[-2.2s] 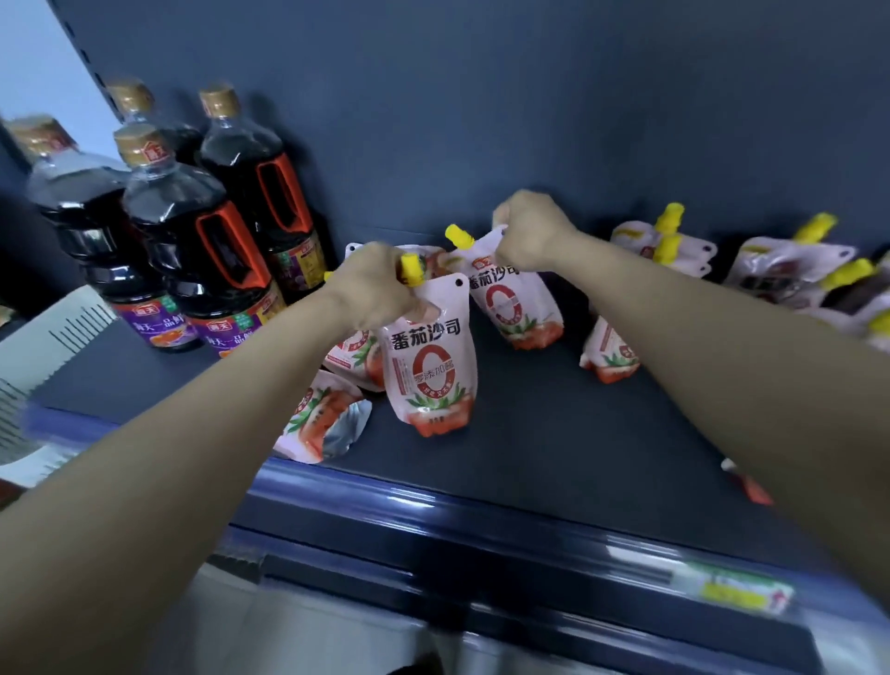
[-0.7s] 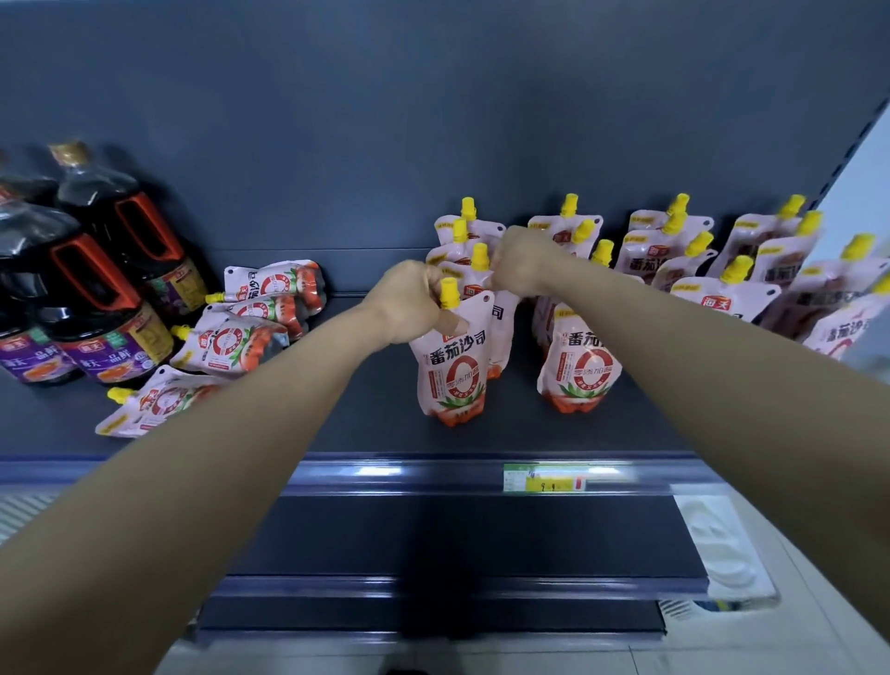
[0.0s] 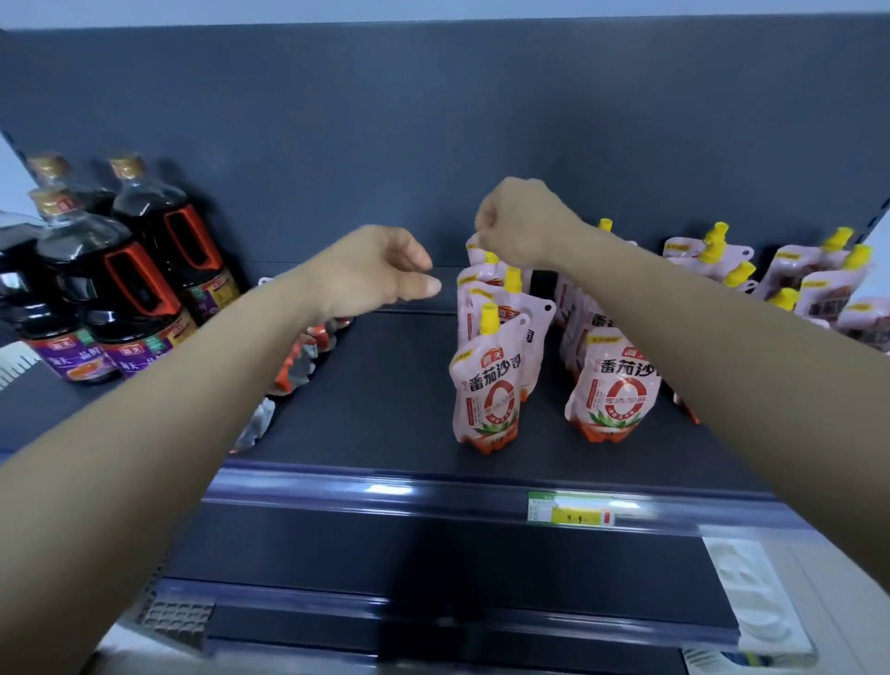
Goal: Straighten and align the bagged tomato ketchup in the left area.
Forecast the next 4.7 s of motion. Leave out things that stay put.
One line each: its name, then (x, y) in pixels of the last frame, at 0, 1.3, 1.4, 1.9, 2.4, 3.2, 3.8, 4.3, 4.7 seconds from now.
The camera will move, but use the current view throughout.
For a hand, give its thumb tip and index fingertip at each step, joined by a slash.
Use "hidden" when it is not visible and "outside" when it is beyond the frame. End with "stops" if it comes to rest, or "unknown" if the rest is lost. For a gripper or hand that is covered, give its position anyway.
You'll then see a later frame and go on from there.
pink ketchup pouch: (292, 365) (263, 347) (266, 349) (271, 356) (259, 347) (312, 280) (324, 281) (267, 299) (267, 299)
pink ketchup pouch: (320, 337) (283, 312) (292, 316) (313, 329) (317, 320) (388, 264) (405, 261) hidden hidden
pink ketchup pouch: (254, 425) (254, 425) (254, 425) (254, 425) (254, 425) (254, 425) (254, 425) (254, 425) (217, 421)
pink ketchup pouch: (285, 296) (285, 296) (285, 296) (285, 296) (285, 296) (285, 296) (285, 296) (285, 296) (306, 316)
left hand: (441, 281)/(434, 268) (268, 347)/(243, 343) (273, 352)/(227, 335) (267, 352)/(226, 328) (255, 332)/(243, 329) (356, 272)/(344, 266) (377, 265)/(370, 262) (213, 302)/(211, 296) (172, 392)/(143, 390)
right hand: (485, 232)/(490, 238) (273, 318)/(276, 307) (283, 325)/(288, 318) (300, 333)/(296, 328) (309, 311)/(304, 304) (425, 245)/(423, 245) (417, 206)/(421, 213) (261, 272)/(262, 258) (275, 325)/(244, 299)

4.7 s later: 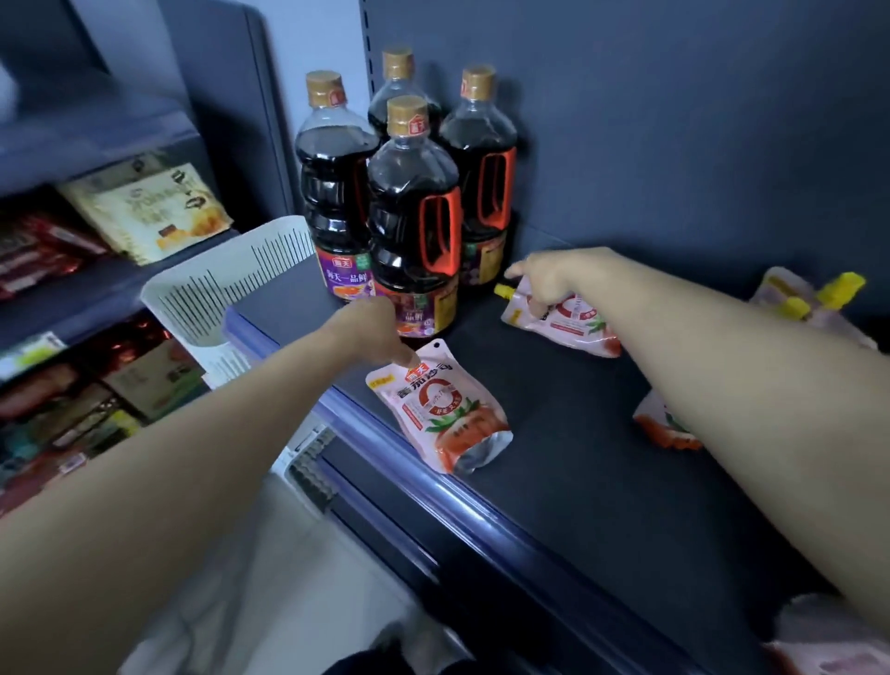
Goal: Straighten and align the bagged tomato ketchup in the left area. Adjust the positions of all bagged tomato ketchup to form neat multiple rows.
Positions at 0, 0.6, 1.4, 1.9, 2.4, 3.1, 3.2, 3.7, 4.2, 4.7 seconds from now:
pink ketchup pouch: (442, 406) (460, 414) (506, 387) (569, 431) (644, 476) (633, 501) stops
pink ketchup pouch: (567, 320) (567, 332) (590, 357) (673, 463) (756, 462) (739, 425) stops
left hand: (417, 361)/(390, 342) (413, 375)/(392, 383) (500, 314)/(513, 314) (574, 376)/(569, 385) (657, 428)/(667, 436) outside outside unknown
right hand: (534, 320)/(507, 269) (510, 330)/(523, 306) (598, 303)/(616, 291) (713, 375)/(715, 364) (834, 418)/(807, 368) outside outside unknown

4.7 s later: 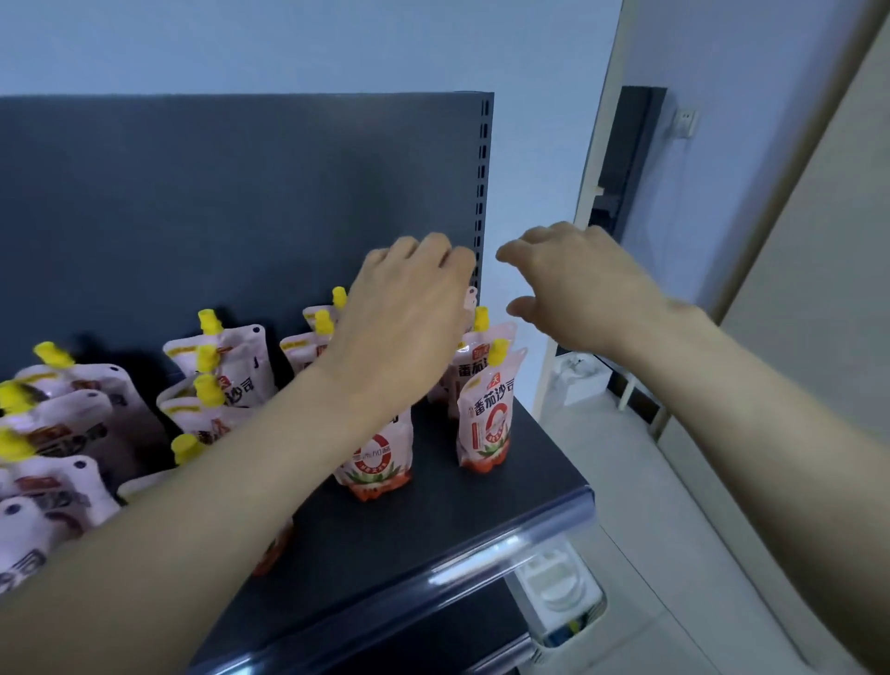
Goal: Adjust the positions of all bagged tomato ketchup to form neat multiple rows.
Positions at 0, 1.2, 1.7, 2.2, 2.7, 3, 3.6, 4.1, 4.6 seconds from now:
pink ketchup pouch: (488, 411) (523, 452) stops
pink ketchup pouch: (476, 355) (481, 367) (488, 373) (489, 375) (493, 382) stops
pink ketchup pouch: (449, 331) (449, 331) (449, 331) (449, 331) (449, 327) (449, 332) (441, 334) (444, 342) (437, 345)
left hand: (465, 295)/(461, 261) (503, 423)/(515, 427) (517, 433)/(535, 424) (459, 426)/(499, 408) (478, 376)/(464, 376) (471, 376)/(470, 375) (485, 369)/(480, 379) (439, 332)/(425, 332) (435, 333)/(432, 335)
right hand: (512, 288)/(505, 252) (480, 345)/(471, 349) (487, 359)/(487, 366) (530, 351)/(501, 347) (480, 312)/(455, 291) (464, 325)/(489, 312) (478, 323)/(469, 328) (468, 299)/(473, 304) (451, 304)/(473, 298)

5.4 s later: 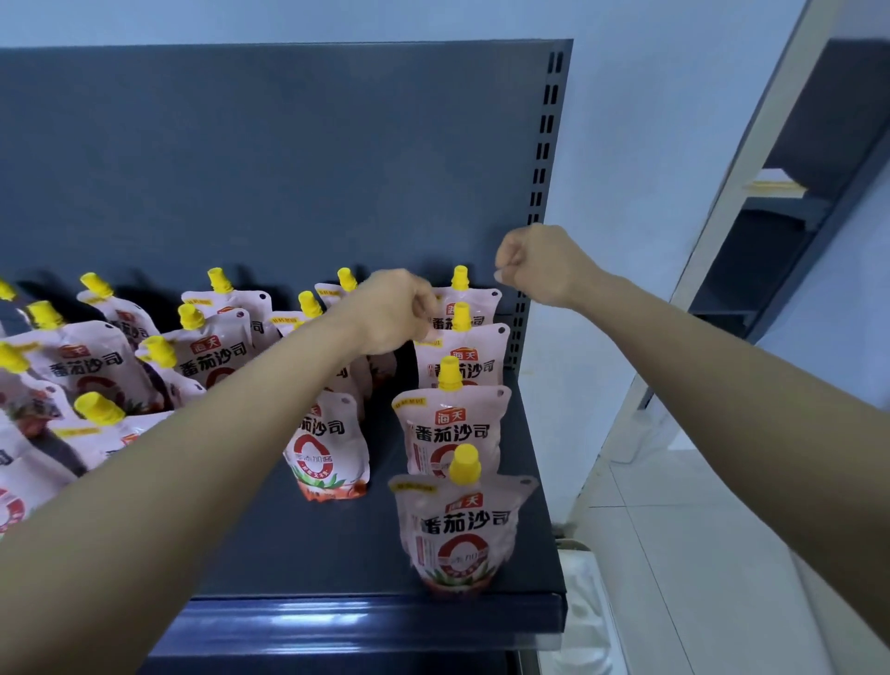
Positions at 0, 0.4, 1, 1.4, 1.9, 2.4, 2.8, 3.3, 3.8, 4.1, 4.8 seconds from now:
pink ketchup pouch: (462, 352) (446, 363) stops
pink ketchup pouch: (324, 445) (324, 445) (324, 445) (324, 445) (315, 445) (280, 520) (268, 536) (261, 544) (282, 530) stops
pink ketchup pouch: (308, 361) (308, 361) (308, 361) (308, 361) (315, 365) (293, 386) (309, 407) (303, 417) (281, 428) (287, 423) (270, 438)
left hand: (435, 331)/(434, 319) (459, 435)/(454, 425) (434, 491)/(430, 481) (358, 428)/(376, 422) (283, 404)/(291, 403) (251, 458)/(245, 466) (259, 472)/(209, 517) (250, 472)/(183, 517) (243, 492)/(259, 484) (232, 500)/(248, 493) (230, 473)/(250, 454)
right hand: (505, 269)/(505, 272) (469, 365)/(470, 365) (480, 398)/(497, 398) (468, 367)/(470, 360) (336, 353)/(338, 320) (292, 354)/(315, 355) (291, 394)/(328, 367) (276, 407)/(323, 368) (305, 398)/(324, 392) (309, 392)/(341, 378) (335, 369)/(322, 368)

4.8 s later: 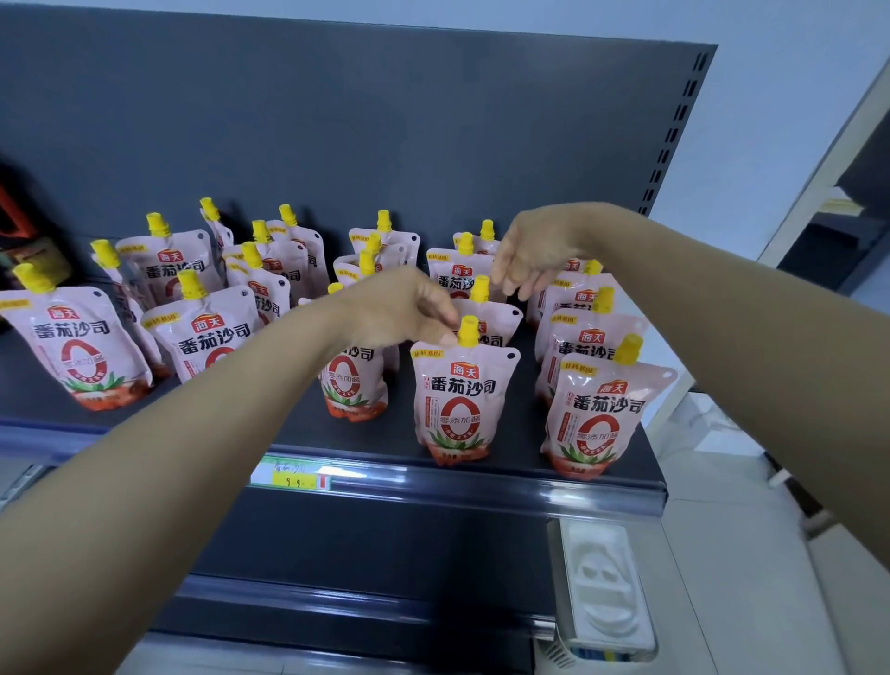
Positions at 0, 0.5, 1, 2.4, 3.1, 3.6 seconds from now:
pink ketchup pouch: (484, 320) (478, 327) (476, 331) (471, 337) stops
pink ketchup pouch: (459, 270) (474, 268) (479, 283) (477, 291) stops
pink ketchup pouch: (481, 244) (481, 244) (481, 244) (484, 256) (480, 258) (477, 262)
left hand: (455, 341)/(463, 333) (460, 310)/(462, 299) (459, 316)/(445, 315) (454, 271)/(454, 274) (452, 269)/(454, 274) (445, 271)/(436, 278)
right hand: (509, 286)/(494, 287) (499, 257)/(492, 248) (488, 275)/(500, 276) (481, 235)/(488, 241) (476, 228)/(485, 236) (485, 203)/(494, 213)

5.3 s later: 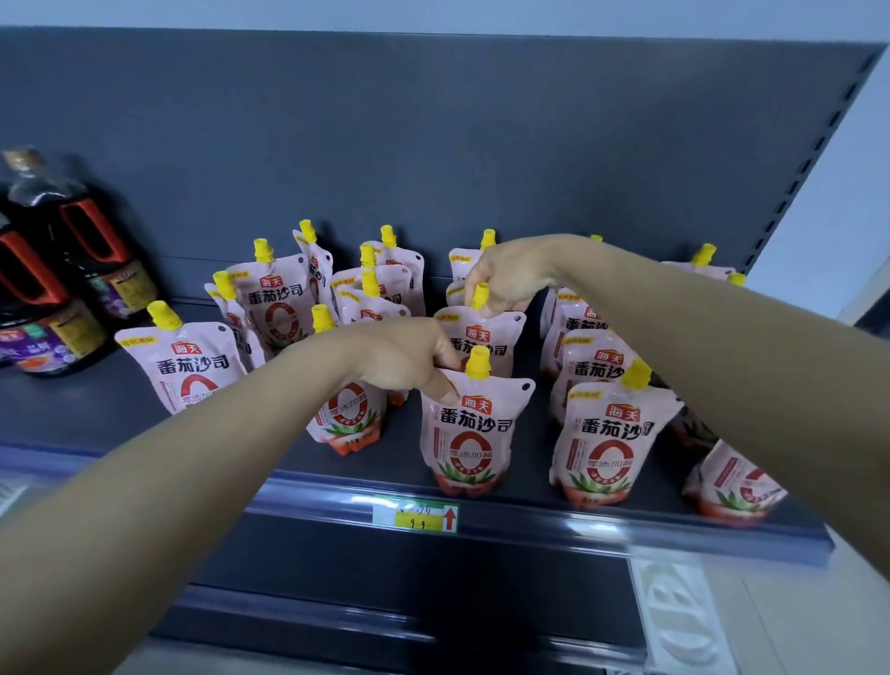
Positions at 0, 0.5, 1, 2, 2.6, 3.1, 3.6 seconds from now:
pink ketchup pouch: (470, 294) (470, 294) (470, 294) (491, 288) (483, 290) (474, 290) (481, 304)
pink ketchup pouch: (473, 263) (473, 263) (473, 263) (473, 263) (473, 263) (473, 263) (491, 265)
left hand: (454, 404)/(442, 406) (449, 399)/(437, 400) (428, 308)/(455, 306) (459, 323)/(458, 318) (448, 329)/(439, 326) (457, 275)/(454, 279) (455, 282)/(457, 286)
right hand: (481, 310)/(468, 308) (481, 314)/(467, 311) (520, 246)/(517, 245) (469, 277)/(485, 281) (469, 280)/(480, 280) (509, 242)/(507, 239) (480, 243)/(492, 255)

